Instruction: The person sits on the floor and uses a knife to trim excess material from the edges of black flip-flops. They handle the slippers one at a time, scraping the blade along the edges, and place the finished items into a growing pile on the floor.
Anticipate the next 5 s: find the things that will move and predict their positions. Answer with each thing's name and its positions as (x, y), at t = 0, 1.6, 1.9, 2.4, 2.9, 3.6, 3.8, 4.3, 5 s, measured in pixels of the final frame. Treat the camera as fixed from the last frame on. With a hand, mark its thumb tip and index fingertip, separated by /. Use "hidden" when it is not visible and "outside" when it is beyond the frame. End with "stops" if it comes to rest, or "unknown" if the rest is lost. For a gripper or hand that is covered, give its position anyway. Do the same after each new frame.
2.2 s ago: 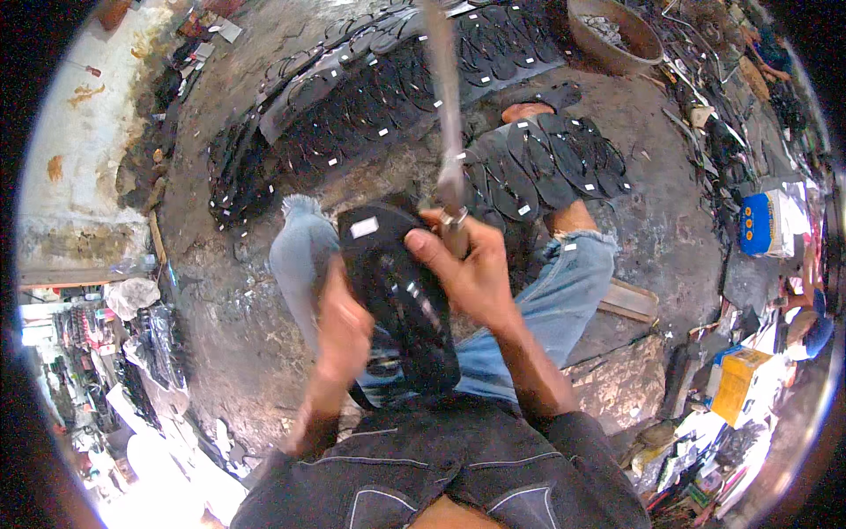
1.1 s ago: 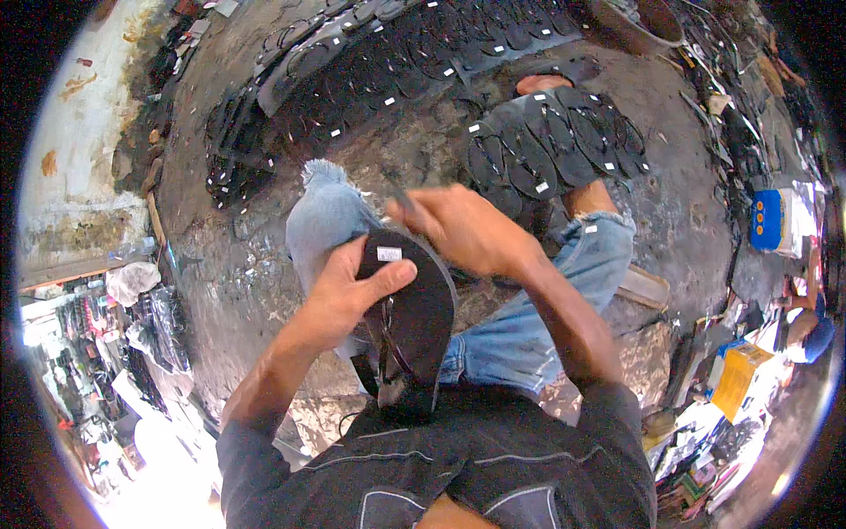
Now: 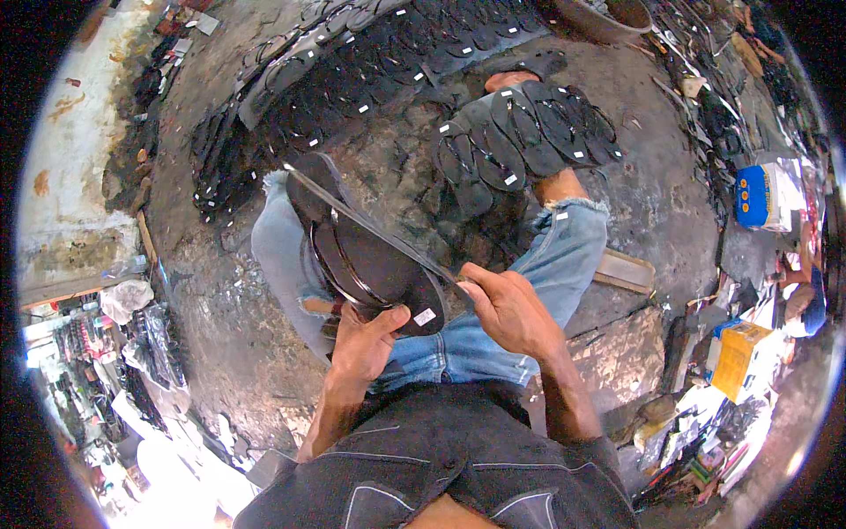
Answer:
long knife: (397, 245) (452, 189) (443, 176) (430, 78) (482, 93) (415, 302) (409, 279) (337, 145) (464, 250)
black flip-flop: (463, 173) (428, 126) (433, 121) (435, 134) (406, 172) (349, 312) (349, 304) (346, 266) (369, 210)
black flip-flop: (498, 153) (467, 128) (471, 126) (476, 135) (486, 149) stops
sheet of joined black flip-flops: (545, 132) (524, 134) (524, 131) (525, 134) (536, 136) stops
left hand: (402, 310)/(387, 266) (418, 134)/(413, 155) (429, 134)/(420, 149) (433, 143)/(428, 159) (414, 224)/(403, 210) (329, 237)/(346, 231) (345, 243)/(354, 234) (321, 206)/(318, 192) (413, 243)/(404, 218)
right hand: (463, 288)/(470, 287) (457, 240)/(459, 250) (447, 204)/(448, 227) (441, 181)/(448, 163) (438, 140)/(423, 157) (482, 371)/(483, 366) (462, 336)/(470, 327) (400, 176)/(408, 212) (495, 320)/(504, 313)

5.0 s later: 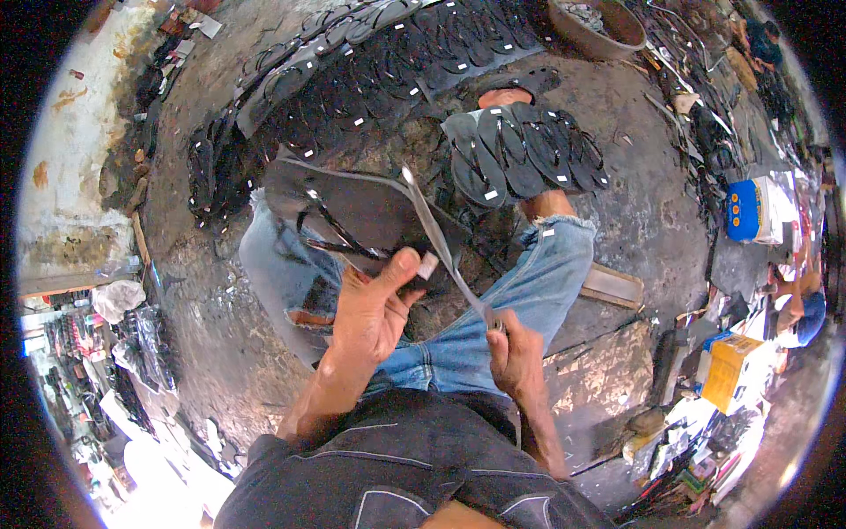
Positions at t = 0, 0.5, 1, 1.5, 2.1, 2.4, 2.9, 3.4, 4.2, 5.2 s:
long knife: (452, 264) (346, 209) (385, 256) (350, 210) (402, 247) (419, 309) (332, 223) (512, 289) (524, 210) (451, 210)
black flip-flop: (360, 225) (334, 247) (331, 250) (337, 257) (361, 323) (367, 330) (367, 327) (348, 199) (343, 222) hidden
black flip-flop: (478, 165) (478, 165) (478, 165) (478, 165) (478, 165) (478, 165) (478, 165) (478, 165) (478, 165) (442, 123)
sheet of joined black flip-flops: (529, 153) (529, 153) (529, 153) (529, 153) (529, 153) (529, 153) (529, 153) (529, 153) (529, 153) (511, 148)
left hand: (402, 257)/(394, 232) (376, 301)/(368, 264) (359, 282)/(360, 267) (369, 306)/(363, 278) (324, 233)/(354, 232) (333, 254)/(350, 249) (365, 268)/(368, 254) (349, 210)/(361, 193) (328, 258)/(329, 239) (442, 141)/(429, 147)
right hand: (481, 333)/(491, 326) (410, 285)/(421, 272) (436, 323)/(449, 315) (383, 221)/(395, 224) (457, 314)/(452, 304) (457, 366)/(467, 355) (410, 241)/(428, 254) (513, 294)/(501, 279) (523, 252)/(503, 267) (445, 233)/(452, 243)

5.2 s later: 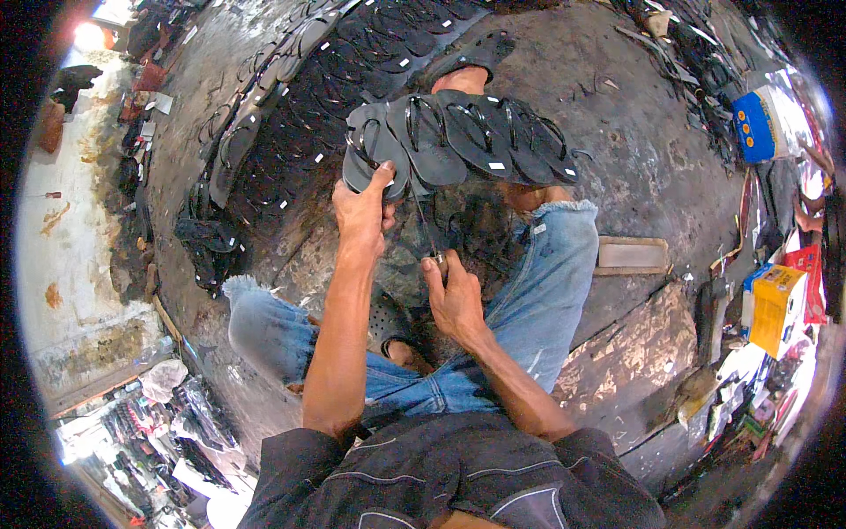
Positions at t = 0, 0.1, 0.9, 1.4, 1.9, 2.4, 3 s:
long knife: (427, 231) (428, 226) (446, 158) (464, 89) (391, 319) (364, 309) (495, 143)
black flip-flop: (374, 152) (377, 153) (394, 167) (367, 258) (315, 417) (311, 410) (172, 281)
sheet of joined black flip-flops: (476, 140) (479, 140) (485, 144) (509, 137) stops
left hand: (389, 165)/(381, 174) (392, 168)/(384, 175) (402, 181)/(388, 181) (402, 331)/(366, 294) (286, 324)/(317, 311) (312, 341)/(327, 320) (257, 296)/(250, 274)
right hand: (427, 260)/(439, 264) (427, 248)/(441, 251) (406, 180)/(410, 162) (389, 181)/(393, 176) (458, 375)/(461, 362) (396, 321)/(420, 311) (499, 201)/(478, 219)

